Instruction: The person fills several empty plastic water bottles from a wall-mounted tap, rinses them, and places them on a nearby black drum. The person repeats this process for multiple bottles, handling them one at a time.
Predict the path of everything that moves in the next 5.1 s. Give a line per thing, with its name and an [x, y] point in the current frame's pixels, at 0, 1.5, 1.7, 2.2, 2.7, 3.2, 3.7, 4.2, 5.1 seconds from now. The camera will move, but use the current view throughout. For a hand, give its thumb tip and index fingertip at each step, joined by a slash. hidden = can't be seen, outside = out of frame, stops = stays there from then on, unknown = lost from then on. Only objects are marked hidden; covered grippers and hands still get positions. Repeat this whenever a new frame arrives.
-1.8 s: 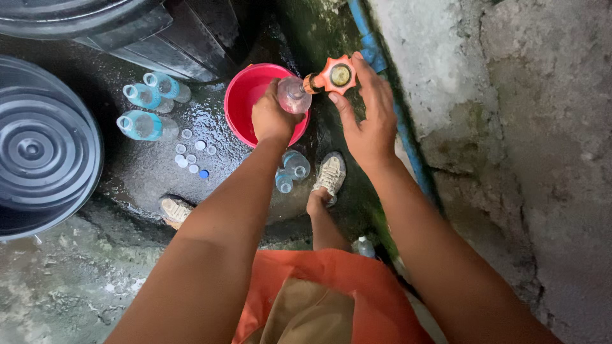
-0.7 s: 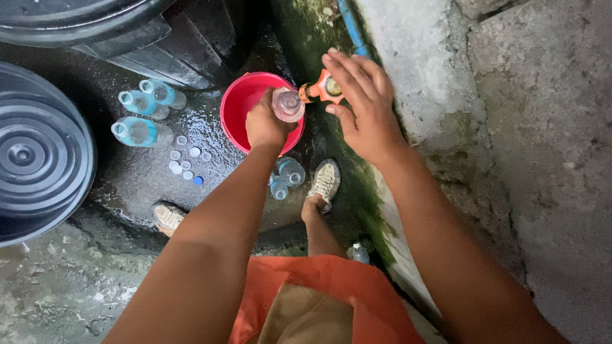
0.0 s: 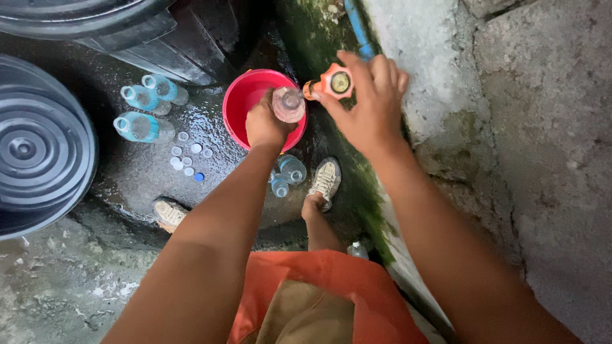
clear plastic bottle with dark blue label: [288, 105] [141, 145] [135, 147] [126, 146] [124, 148] [119, 150] [115, 151] [102, 146] [114, 28]
round black drum lid: [75, 14] outside outside outside outside outside outside outside outside
left hand: [295, 127]/[271, 89] [162, 155]/[117, 137] [160, 158]/[112, 140] [151, 156]/[103, 140] [149, 158]/[102, 142] [142, 156]/[93, 144] [138, 158]/[91, 143] [131, 159]/[71, 139] [174, 126]/outside
right hand: [318, 94]/[341, 55] [155, 12]/outside outside outside outside outside [161, 17]/outside [173, 158]/[114, 100] [164, 91]/outside

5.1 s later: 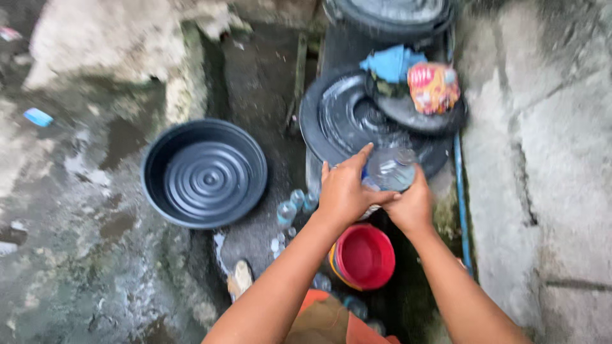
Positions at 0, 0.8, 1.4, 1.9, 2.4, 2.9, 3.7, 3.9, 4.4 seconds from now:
clear plastic bottle with dark blue label: [388, 170] [448, 116] [445, 110] [444, 105] [449, 99] [448, 99] [448, 99] [447, 99] [436, 111]
left hand: [396, 200]/[367, 145] [408, 133]/[388, 99] [403, 134]/[387, 105] [402, 138]/[386, 110] [402, 140]/[388, 114] [398, 140]/[384, 114] [392, 140]/[377, 113] [389, 141]/[373, 114] [380, 143]/[365, 116]
right hand: [372, 188]/[400, 161] [427, 119]/[464, 105] [425, 117]/[462, 101] [424, 116]/[459, 90] [429, 107]/[467, 93] [427, 113]/[466, 97] [434, 104]/[477, 86] [434, 105]/[479, 85] [440, 121]/[495, 104]

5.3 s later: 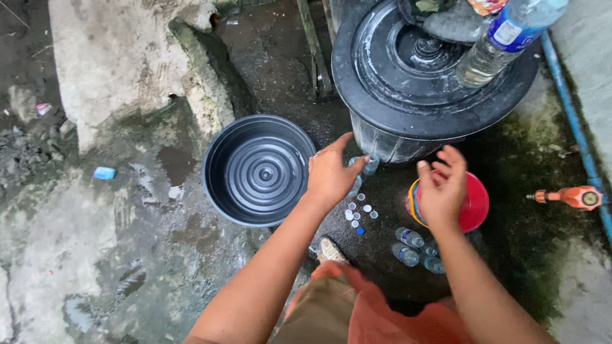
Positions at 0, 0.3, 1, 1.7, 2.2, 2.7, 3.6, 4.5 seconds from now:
clear plastic bottle with light blue label: [355, 183] [355, 183] [355, 183] [355, 183] [298, 166] [306, 161] [388, 181] outside
orange star-shaped tap handle: [589, 198] [589, 198] [589, 198] [589, 198] [589, 198] [589, 198] [589, 198] [535, 209]
left hand: [367, 160]/[350, 134] [359, 164]/[340, 138] [345, 171]/[327, 153] [326, 183]/[309, 167] [325, 186]/[308, 171] [331, 192]/[313, 165] [394, 210]/[383, 163] [473, 219]/[456, 176]
right hand: [421, 165]/[447, 148] [394, 171]/[407, 156] [370, 179]/[373, 163] [339, 187]/[340, 168] [343, 186]/[338, 175] [337, 180]/[335, 170] [448, 208]/[450, 202] [527, 218]/[526, 203]

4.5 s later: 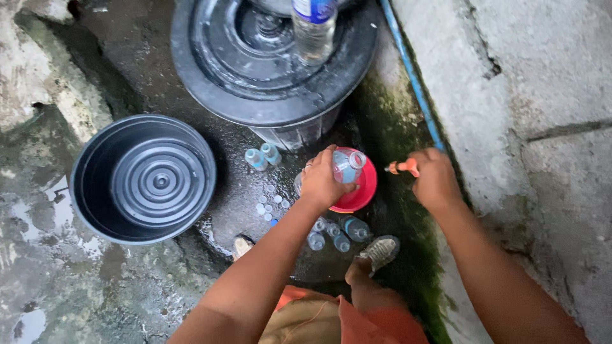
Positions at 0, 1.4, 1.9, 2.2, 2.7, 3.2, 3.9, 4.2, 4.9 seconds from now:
clear plastic bottle with light blue label: [342, 168] [339, 171] [343, 162] [342, 163] [345, 162] [346, 165] [348, 161] [345, 158] [350, 150]
orange star-shaped tap handle: [421, 166] [407, 144] stops
left hand: [354, 189]/[332, 144] [368, 150]/[367, 146] [339, 149]/[348, 153] [342, 151]/[345, 159] [346, 151]/[351, 165] [349, 156]/[355, 167] [345, 153]/[351, 165] [338, 150]/[349, 156] [346, 141]/[354, 148]
right hand: [414, 177]/[410, 161] [370, 150]/[369, 148] [354, 160]/[365, 155] [359, 158]/[359, 158] [363, 161]/[363, 163] [364, 171]/[363, 168] [363, 167]/[363, 164] [355, 164]/[353, 165] [357, 154]/[358, 149]

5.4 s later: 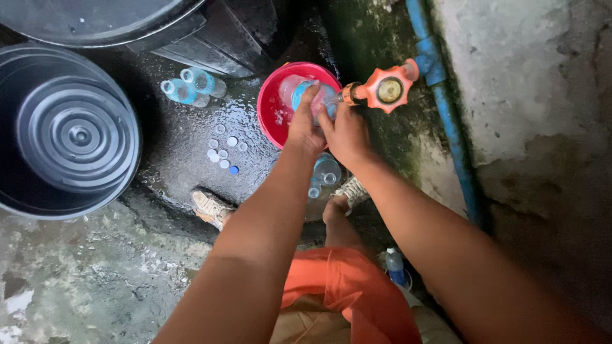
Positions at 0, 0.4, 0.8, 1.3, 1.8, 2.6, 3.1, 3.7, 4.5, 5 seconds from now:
clear plastic bottle with light blue label: [309, 97] [334, 122] [324, 125] [310, 115] [309, 109] [304, 129] [317, 140] [307, 142] [175, 279] [286, 268]
left hand: [315, 83]/[327, 89] [314, 85]/[335, 97] [285, 109]/[274, 123] [260, 131]/[256, 139] [299, 142]/[252, 113] [298, 114]/[312, 139] [328, 149]/[308, 125] [315, 165]/[273, 129] [279, 331]/[38, 176] [290, 310]/[149, 183]
right hand: [319, 108]/[336, 104] [345, 153]/[363, 146] [341, 138]/[351, 119] [325, 111]/[337, 102] [324, 97]/[334, 85] [327, 113]/[321, 104] [332, 96]/[332, 95] [292, 150]/[307, 113] outside/[121, 167] [259, 266]/[283, 163]

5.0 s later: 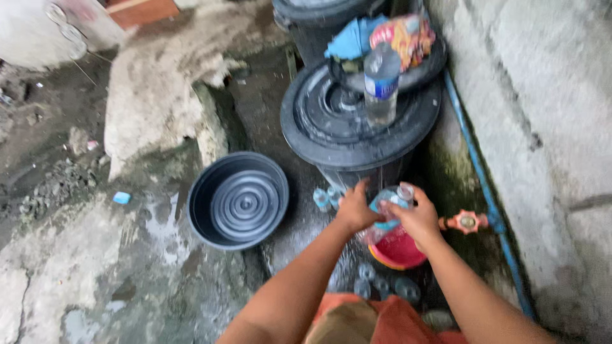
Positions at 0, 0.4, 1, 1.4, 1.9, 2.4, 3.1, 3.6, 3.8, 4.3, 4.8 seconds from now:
clear plastic bottle with light blue label: [387, 212] [391, 224] [392, 224] [395, 218] [392, 214] [388, 220] [385, 226] [389, 233] [381, 232] [376, 220] [392, 215]
left hand: [386, 222]/[365, 177] [378, 227]/[366, 193] [377, 236]/[369, 212] [375, 232]/[366, 212] [378, 232]/[368, 213] [392, 236]/[386, 202] [391, 207]/[392, 221] [399, 225]/[387, 220] [390, 241]/[382, 220] [377, 236]/[377, 206] [382, 238]/[378, 203]
right hand: [385, 203]/[398, 185] [387, 222]/[403, 210] [399, 220]/[411, 218] [398, 214]/[412, 209] [400, 209]/[407, 211] [410, 213]/[403, 218] [400, 221]/[395, 218] [406, 219]/[409, 216] [404, 216]/[407, 213] [401, 211]/[402, 214] [399, 206]/[405, 202]

